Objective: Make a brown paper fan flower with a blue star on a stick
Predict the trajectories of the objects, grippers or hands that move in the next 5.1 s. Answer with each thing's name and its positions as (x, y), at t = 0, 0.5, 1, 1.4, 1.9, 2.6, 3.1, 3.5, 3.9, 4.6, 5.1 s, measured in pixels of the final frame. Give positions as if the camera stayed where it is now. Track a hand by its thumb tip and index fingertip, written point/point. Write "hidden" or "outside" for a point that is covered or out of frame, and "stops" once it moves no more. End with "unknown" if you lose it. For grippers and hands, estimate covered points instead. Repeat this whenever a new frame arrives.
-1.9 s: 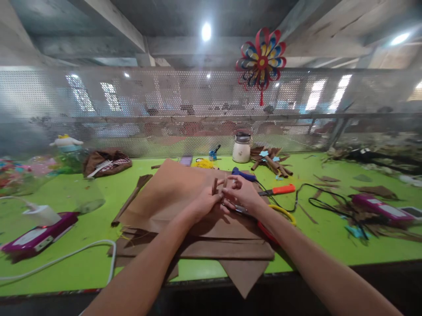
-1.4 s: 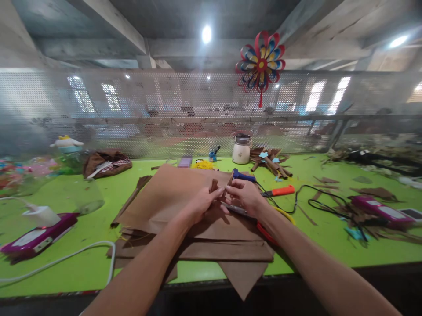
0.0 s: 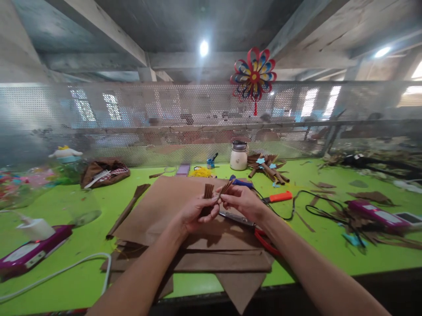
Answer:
left hand: (218, 198)/(221, 204) (223, 198)/(225, 205) (222, 198)/(221, 204) (225, 200)/(221, 204) (223, 200)/(219, 203) (225, 203)/(228, 207) (223, 203)/(223, 209) (225, 203)/(223, 211) (224, 201)/(222, 211) (221, 204)/(220, 210) (220, 205)/(217, 209)
right hand: (223, 198)/(218, 195) (225, 195)/(224, 196) (224, 196)/(221, 196) (229, 185)/(226, 197) (232, 183)/(225, 197) (227, 190)/(226, 198) (222, 199)/(225, 198) (223, 198)/(224, 195) (222, 198)/(224, 200) (219, 200)/(221, 206) (220, 204)/(218, 208)

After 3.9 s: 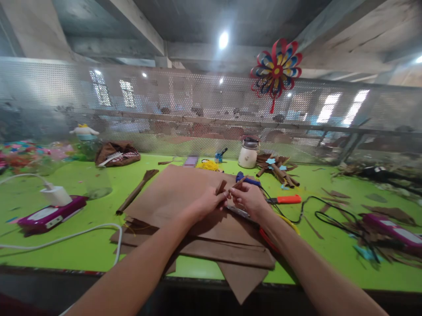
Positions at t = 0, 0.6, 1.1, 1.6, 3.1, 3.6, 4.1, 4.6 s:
right hand: (230, 190)/(231, 193) (226, 191)/(228, 198) (227, 196)/(225, 199) (231, 187)/(231, 191) (227, 188)/(231, 195) (232, 187)/(233, 186) (241, 182)/(241, 178) (240, 184)/(237, 183)

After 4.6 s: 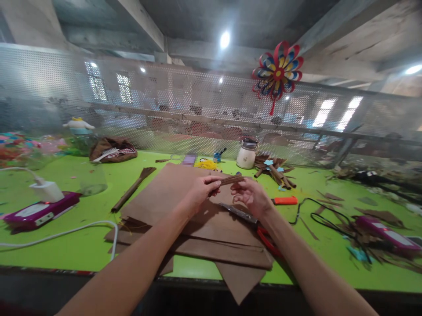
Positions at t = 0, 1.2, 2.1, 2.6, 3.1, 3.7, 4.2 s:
pleated brown paper piece: (228, 181) (230, 183) (221, 185) (217, 185) (221, 183) (220, 183) (208, 173)
left hand: (223, 184)/(224, 180) (228, 185)/(228, 190) (216, 177)/(218, 177) (213, 174)/(212, 177) (215, 174)/(215, 176) (210, 173)/(211, 175) (196, 165)/(198, 167)
right hand: (239, 184)/(236, 183) (231, 188)/(228, 189) (227, 191)/(229, 196) (223, 195)/(223, 201) (225, 195)/(226, 196) (227, 191)/(228, 199) (273, 230)/(257, 215)

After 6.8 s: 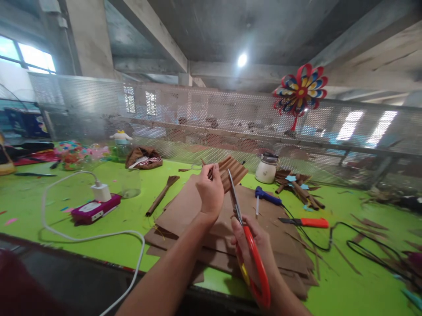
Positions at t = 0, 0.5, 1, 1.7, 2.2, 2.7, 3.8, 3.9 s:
pleated brown paper piece: (231, 173) (236, 177) (242, 181) (240, 182) (245, 186) (250, 187) stops
scissors with red and yellow handles: (241, 224) (244, 222) (247, 219) (248, 220) (251, 217) (254, 217) stops
left hand: (218, 167)/(219, 168) (224, 170)/(225, 171) (230, 174)/(231, 175) (230, 173)/(230, 180) (237, 178)/(237, 185) (241, 181)/(241, 186) stops
right hand: (233, 223)/(230, 223) (236, 216)/(231, 220) (241, 213)/(235, 222) (240, 216)/(235, 226) (242, 212)/(237, 218) (246, 212)/(242, 222) stops

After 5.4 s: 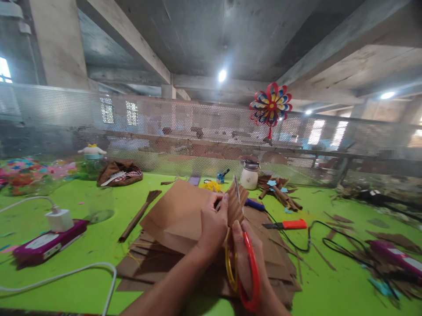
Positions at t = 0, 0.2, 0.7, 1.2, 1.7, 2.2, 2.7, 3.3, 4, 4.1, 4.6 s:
pleated brown paper piece: (235, 202) (233, 203) (227, 204) (211, 198) (212, 198) (238, 208) (242, 216) stops
scissors with red and yellow handles: (241, 227) (242, 228) (265, 224) (261, 229) (234, 242) stops
left hand: (228, 198)/(230, 203) (228, 197)/(229, 202) (222, 196)/(222, 202) (209, 196)/(209, 200) (211, 191)/(211, 197) (239, 208)/(236, 211) (239, 209)/(234, 214) (241, 214)/(241, 216) (242, 215)/(246, 218) (241, 216)/(245, 217) (243, 220)/(247, 223)
right hand: (234, 224)/(232, 237) (235, 224)/(235, 239) (262, 215)/(252, 221) (264, 237)/(262, 226) (236, 247)/(232, 239) (241, 209)/(240, 215) (247, 212)/(245, 215) (243, 214)/(243, 218) (245, 215)/(243, 219) (245, 215)/(242, 219) (243, 215)/(242, 223)

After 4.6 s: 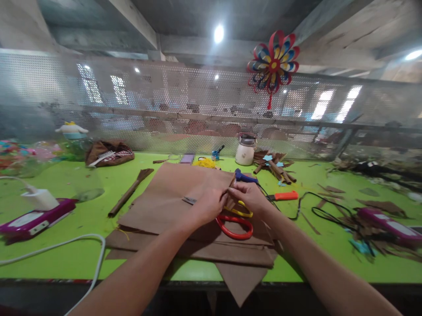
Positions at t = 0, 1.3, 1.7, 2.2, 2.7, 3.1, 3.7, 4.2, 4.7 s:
pleated brown paper piece: (229, 189) (226, 190) (226, 191) (225, 192) (228, 188) (234, 184) (235, 183) (238, 181) (235, 184)
right hand: (229, 190)/(229, 197) (229, 195)/(228, 198) (227, 194)/(229, 197) (228, 194)/(229, 198) (227, 192)/(230, 198) (233, 189)/(232, 187) (232, 187)/(229, 187) (232, 184)/(232, 189) (228, 189)/(227, 189)

